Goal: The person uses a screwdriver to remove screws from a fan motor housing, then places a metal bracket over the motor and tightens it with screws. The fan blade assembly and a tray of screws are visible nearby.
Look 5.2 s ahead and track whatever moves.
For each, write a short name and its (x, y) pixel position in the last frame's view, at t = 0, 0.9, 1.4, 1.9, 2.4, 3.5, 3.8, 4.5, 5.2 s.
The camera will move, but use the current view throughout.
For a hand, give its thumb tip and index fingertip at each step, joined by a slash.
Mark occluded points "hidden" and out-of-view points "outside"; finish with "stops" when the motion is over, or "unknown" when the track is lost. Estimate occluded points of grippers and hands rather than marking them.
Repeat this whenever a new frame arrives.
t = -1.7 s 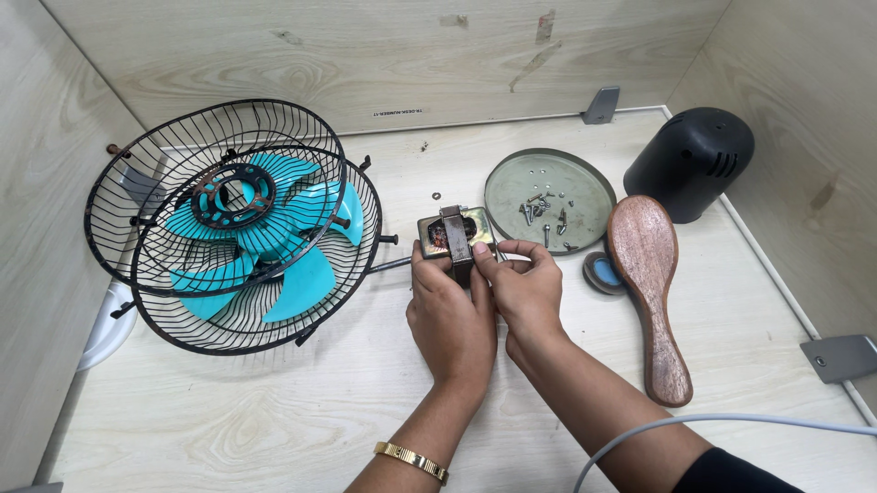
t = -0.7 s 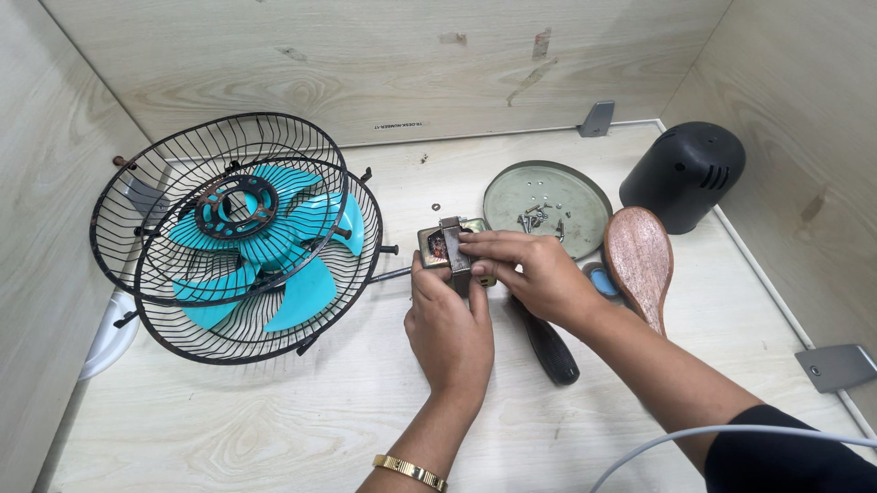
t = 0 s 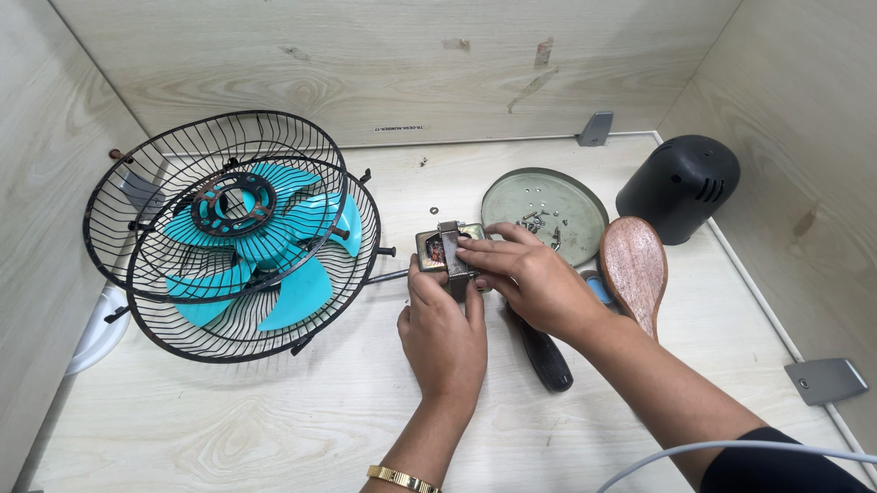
left hand: (475, 287)/(428, 268) (474, 289)/(437, 277) stops

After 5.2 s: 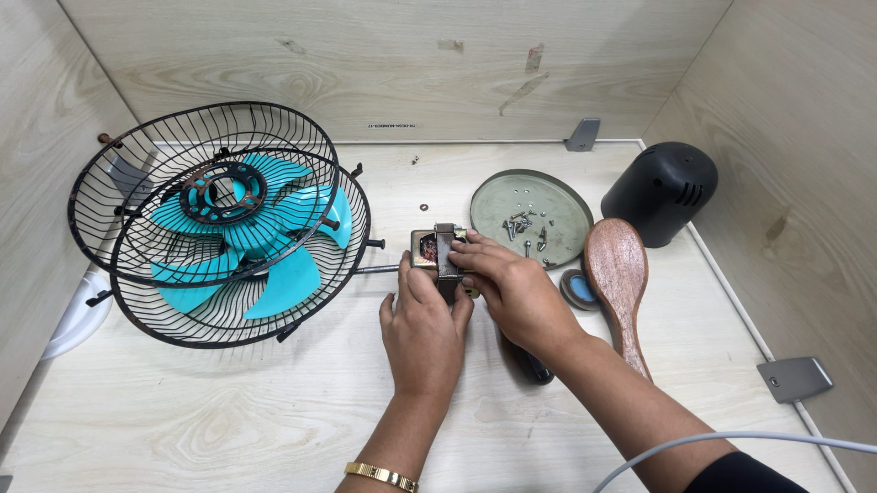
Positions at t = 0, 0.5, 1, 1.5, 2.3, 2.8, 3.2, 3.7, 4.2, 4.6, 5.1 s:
metal fan motor with shaft: (445, 256) (444, 257) (446, 258) (447, 262) (447, 259) (448, 261) (448, 261) (444, 259) (443, 259) (446, 265) (447, 288)
left hand: (463, 288)/(429, 276) (462, 288)/(429, 278) (464, 288)/(432, 279) (464, 292)/(429, 282) (462, 290)/(431, 281) (465, 293)/(429, 282) (466, 292)/(428, 276) (465, 297)/(422, 270) (465, 291)/(421, 268) (440, 308)/(420, 274) (430, 305)/(460, 253)
right hand: (467, 282)/(450, 255) (466, 282)/(449, 257) (467, 283)/(453, 258) (469, 286)/(454, 259) (464, 283)/(453, 263) (467, 289)/(452, 259) (471, 292)/(454, 260) (472, 283)/(448, 259) (461, 284)/(448, 261) (462, 281)/(449, 261) (465, 301)/(450, 269)

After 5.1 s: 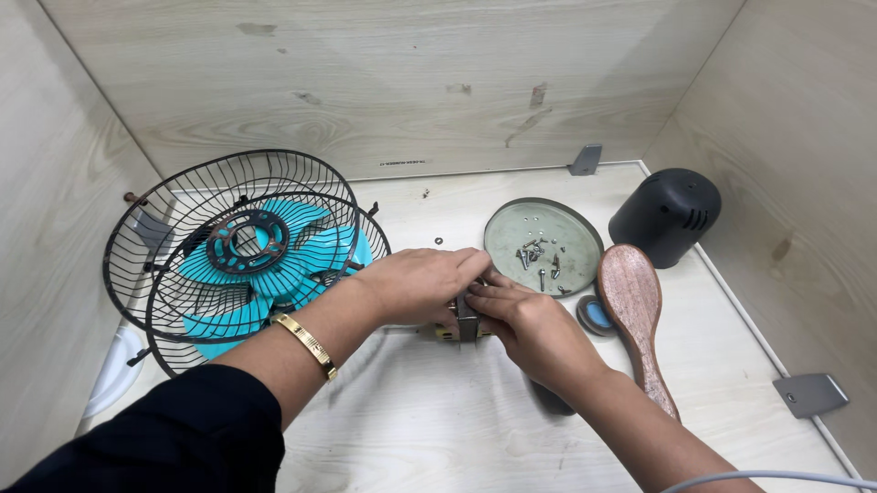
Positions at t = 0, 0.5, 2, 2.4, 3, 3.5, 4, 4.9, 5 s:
left hand: (451, 331)/(477, 278) (448, 338)/(487, 288) (443, 323)/(487, 299) (462, 304)/(487, 288) (451, 305)/(481, 284) (451, 311)/(487, 284) (447, 313)/(483, 285) (437, 315)/(475, 279) (440, 316)/(481, 275)
right hand: (484, 325)/(467, 295) (497, 324)/(476, 320) (503, 328)/(465, 308) (500, 321)/(479, 319) (480, 315)/(466, 314) (492, 313)/(465, 311) (498, 316)/(464, 311) (538, 316)/(527, 306) (547, 327)/(545, 315)

